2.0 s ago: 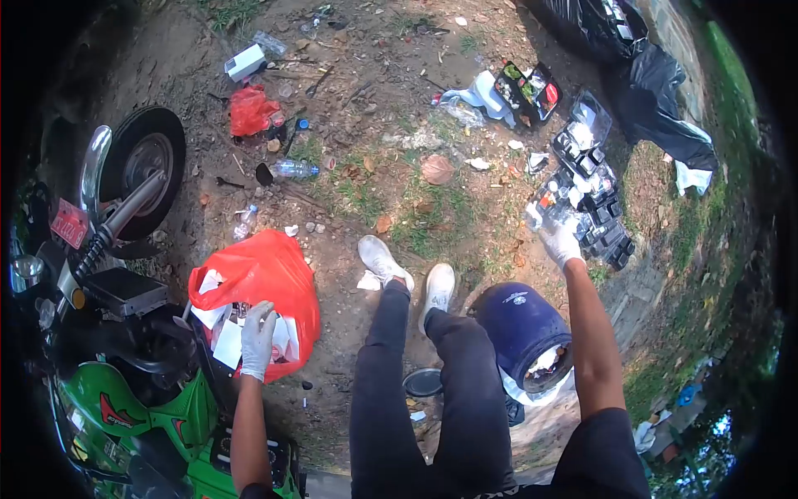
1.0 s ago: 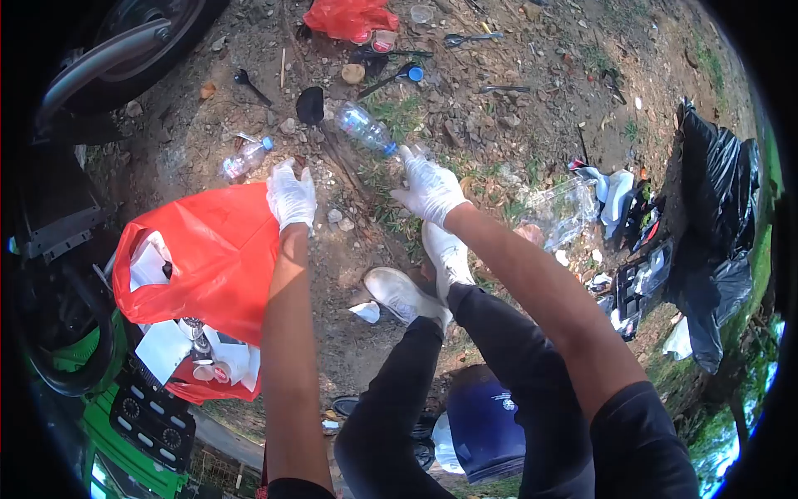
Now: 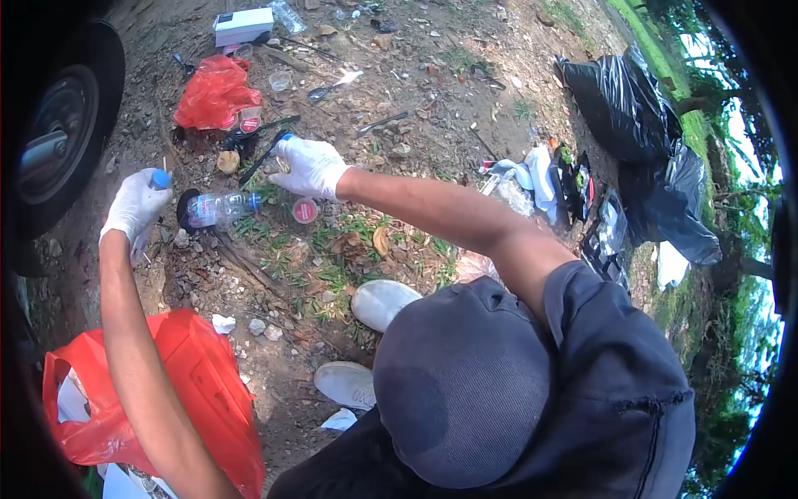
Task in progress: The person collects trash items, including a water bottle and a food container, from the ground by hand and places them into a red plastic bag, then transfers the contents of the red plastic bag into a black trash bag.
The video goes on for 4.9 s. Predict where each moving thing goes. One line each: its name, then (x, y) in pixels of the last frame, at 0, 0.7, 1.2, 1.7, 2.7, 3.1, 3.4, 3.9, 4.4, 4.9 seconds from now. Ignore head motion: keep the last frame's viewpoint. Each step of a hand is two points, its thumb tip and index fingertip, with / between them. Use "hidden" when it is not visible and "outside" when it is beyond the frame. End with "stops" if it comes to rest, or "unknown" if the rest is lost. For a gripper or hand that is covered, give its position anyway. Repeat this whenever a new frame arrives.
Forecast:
clear Le Minerale water bottle: (222, 208) (231, 193) (226, 189) (226, 245) (229, 293) (237, 304) (215, 325) (221, 342) (227, 361) outside
clear water bottle with blue cap: (147, 212) (171, 246) (208, 293) (251, 336) hidden hidden (252, 365) stops
blue bottle cap: (286, 137) (280, 147) (267, 133) (260, 158) (244, 229) (245, 243) (214, 244) hidden hidden hidden
left hand: (164, 193)/(160, 187) (212, 194)/(212, 190) (222, 204)/(214, 190) (246, 255)/(219, 246) (249, 294)/(213, 279) (261, 303)/(232, 287) (249, 317)/(232, 294) unknown
right hand: (275, 184)/(285, 159) (293, 149)/(292, 148) (277, 142)/(273, 121) (272, 147)/(274, 144) (248, 252)/(226, 235) (247, 257)/(235, 246) (214, 273)/(208, 255) unknown

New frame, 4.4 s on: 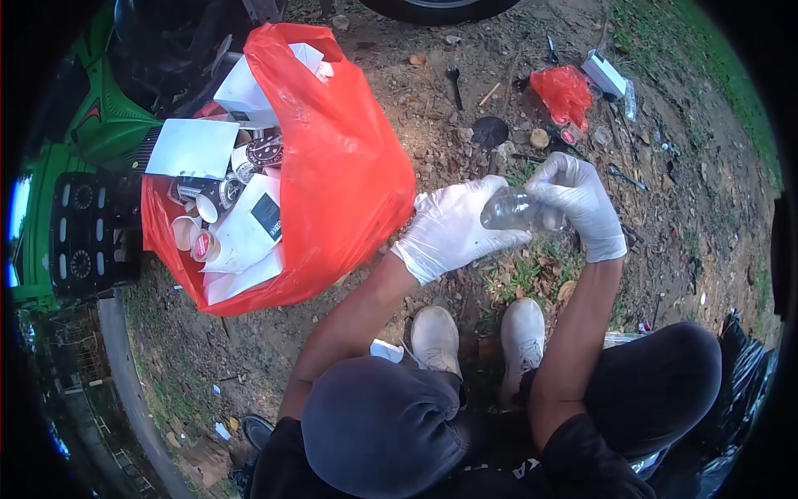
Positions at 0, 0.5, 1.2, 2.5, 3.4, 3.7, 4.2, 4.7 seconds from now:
clear Le Minerale water bottle: (511, 210) (369, 168) (177, 160) hidden (165, 248) (165, 248) (165, 248) hidden
clear water bottle with blue cap: (410, 246) (410, 246) (410, 246) (410, 246) (425, 236) (436, 246) (214, 180) (189, 186)
small sauce cup with red lid: (554, 219) (554, 219) (554, 219) (554, 219) (554, 204) (553, 198) (419, 115) hidden
left hand: (523, 237)/(501, 190) (394, 166)/(392, 129) (195, 167)/(165, 156) (223, 173)/(211, 151) (434, 255)/(423, 217) (447, 249)/(434, 216) (248, 185)/(198, 151) (188, 194)/(174, 174)
right hand: (528, 182)/(539, 186) (338, 85)/(394, 93) (529, 76)/(520, 91) (562, 193)/(565, 178) (545, 240)/(542, 211) (542, 206)/(545, 185) (412, 137)/(406, 109) (258, 183)/(254, 150)

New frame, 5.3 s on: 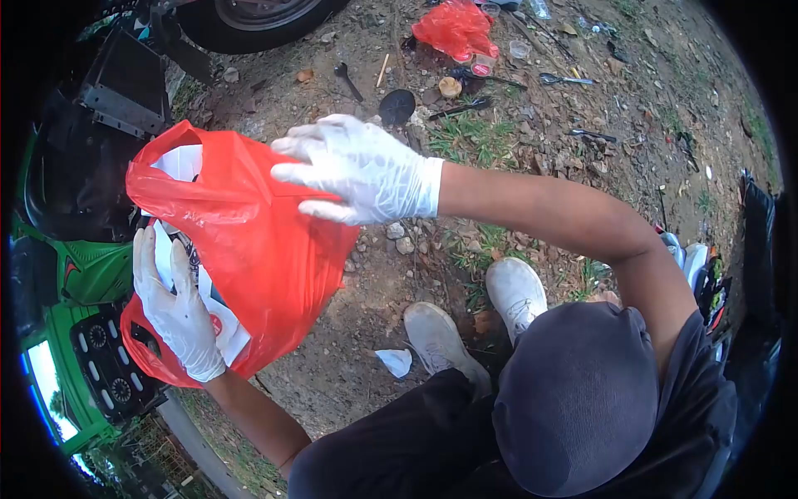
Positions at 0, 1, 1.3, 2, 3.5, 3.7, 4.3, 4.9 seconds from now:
small crumpled red plastic bag: (455, 30) (430, 24) (482, 22) (641, 121) stops
blue bottle cap: hidden hidden (422, 23) hidden (422, 24) (423, 25) (360, 27) (233, 58)
left hand: (173, 248)/(147, 233) (227, 256)/(214, 227) (291, 241)/(270, 204) (409, 230)/(401, 199) (412, 245)/(405, 220) (410, 251)/(402, 226) (414, 250)/(403, 229) (415, 256)/(401, 230)
right hand: (314, 201)/(286, 165) (443, 14)/(453, 12) outside (513, 49)/(514, 15) (421, 25)/(432, 20) (418, 29)/(432, 24) (435, 29)/(436, 20) (233, 72)/(238, 68)

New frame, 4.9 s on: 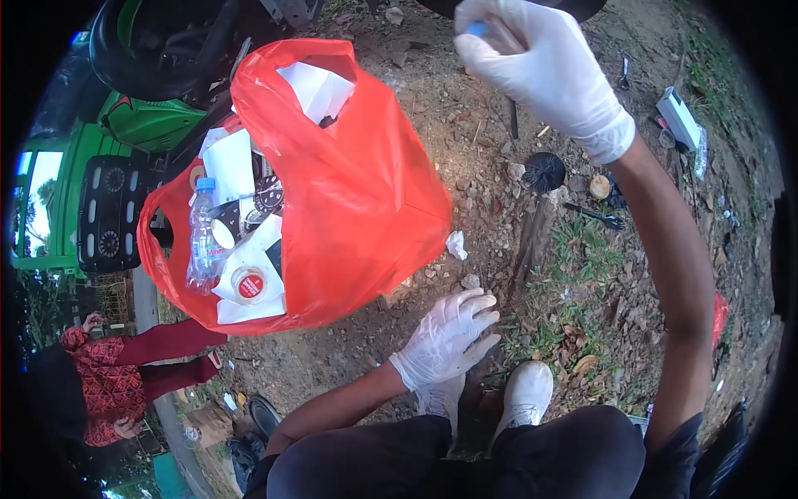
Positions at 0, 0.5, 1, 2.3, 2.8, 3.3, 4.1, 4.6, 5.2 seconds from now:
blue bottle cap: (476, 30) (220, 186) (224, 201) stops
black plastic fork: (591, 112) (591, 112) (591, 112) (591, 112) (591, 112) (591, 112) (588, 116) (627, 124) (644, 197)
left hand: (493, 343)/(498, 315) (450, 362)/(450, 335) (506, 316)/(511, 290) (486, 338)/(487, 312) (494, 333)/(500, 309) (490, 333)/(496, 308) (477, 327)/(478, 303) (563, 232)/(563, 215) (532, 126)/(506, 120)
right hand: (475, 50)/(477, 48) (225, 216)/(211, 178) (580, 145)/(578, 124) (629, 164)/(631, 152) (641, 220)/(647, 204) (676, 225)/(686, 207) (604, 112)/(597, 102) (638, 139)/(642, 139) (636, 209)/(644, 206)

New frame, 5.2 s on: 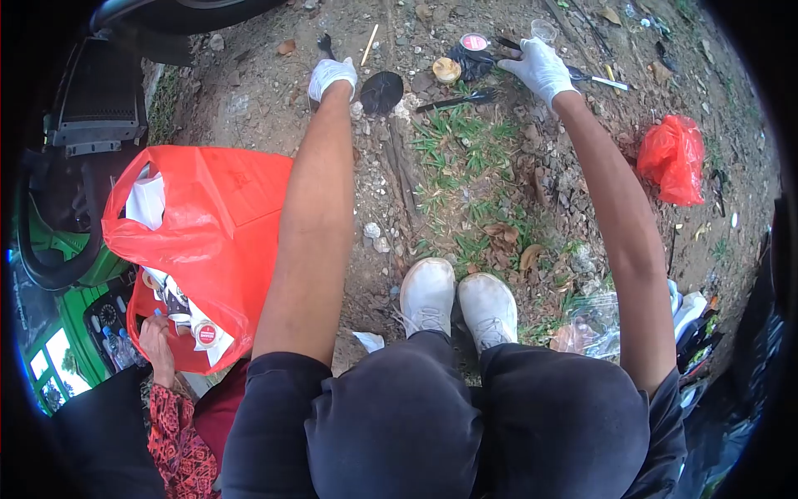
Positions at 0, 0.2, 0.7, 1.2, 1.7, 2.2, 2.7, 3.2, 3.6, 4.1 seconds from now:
black plastic spoon: (327, 49) (327, 51) (335, 32) (418, 85) hidden hidden hidden hidden hidden hidden
black plastic fork: (509, 47) (485, 47) (509, 62) (578, 88) (509, 99) (639, 104) (581, 73) (631, 138) (600, 146) (595, 134)
black plastic fork: (458, 101) (458, 101) (458, 101) (458, 101) (458, 101) (475, 95) (478, 74) (550, 27) (456, 150) (346, 304)
plastic fork with pale handle: (601, 80) (601, 80) (601, 80) (601, 80) (601, 80) (601, 80) (578, 72) (629, 136) (598, 141) (590, 133)
left hand: (351, 59)/(330, 69) (341, 68)/(331, 73) (355, 50)/(349, 58) (385, 97)/(389, 103) (472, 141)/(476, 142) (455, 102)/(449, 99) (465, 92)/(461, 89) (562, 49)/(538, 27) (566, 46)/(538, 38) (355, 312)/(338, 304)
right hand: (505, 66)/(518, 57) (499, 58)/(508, 47) (513, 70)/(524, 63) (573, 113)/(572, 115) (481, 97)/(484, 114) (621, 101)/(620, 104) (597, 81)/(596, 76) (624, 140)/(627, 125) (610, 154)/(611, 145) (601, 145)/(604, 131)

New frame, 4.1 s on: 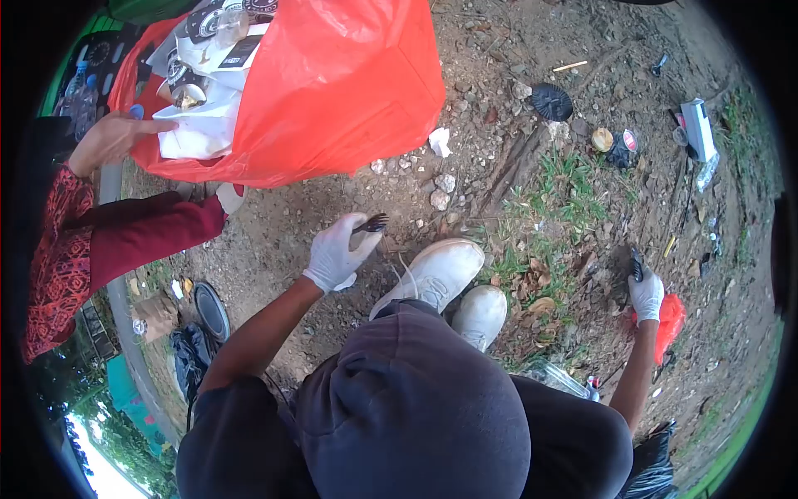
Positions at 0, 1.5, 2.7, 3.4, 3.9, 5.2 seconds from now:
black plastic fork: (370, 225) (259, 235) hidden hidden hidden hidden
black plastic spoon: (658, 65) (658, 65) hidden (681, 78) (705, 91) (733, 118)
white cardboard food box: (698, 130) (698, 130) (698, 130) (693, 136) (696, 138) (627, 207)
left hand: (376, 239)/(362, 218) (270, 231)/(262, 243) (695, 128)/(702, 118) (686, 141)/(699, 120) (701, 162)/(697, 114) (658, 217)/(652, 178)
right hand: (634, 275)/(641, 268) (461, 201)/(458, 165) (651, 246)/(679, 249) unknown

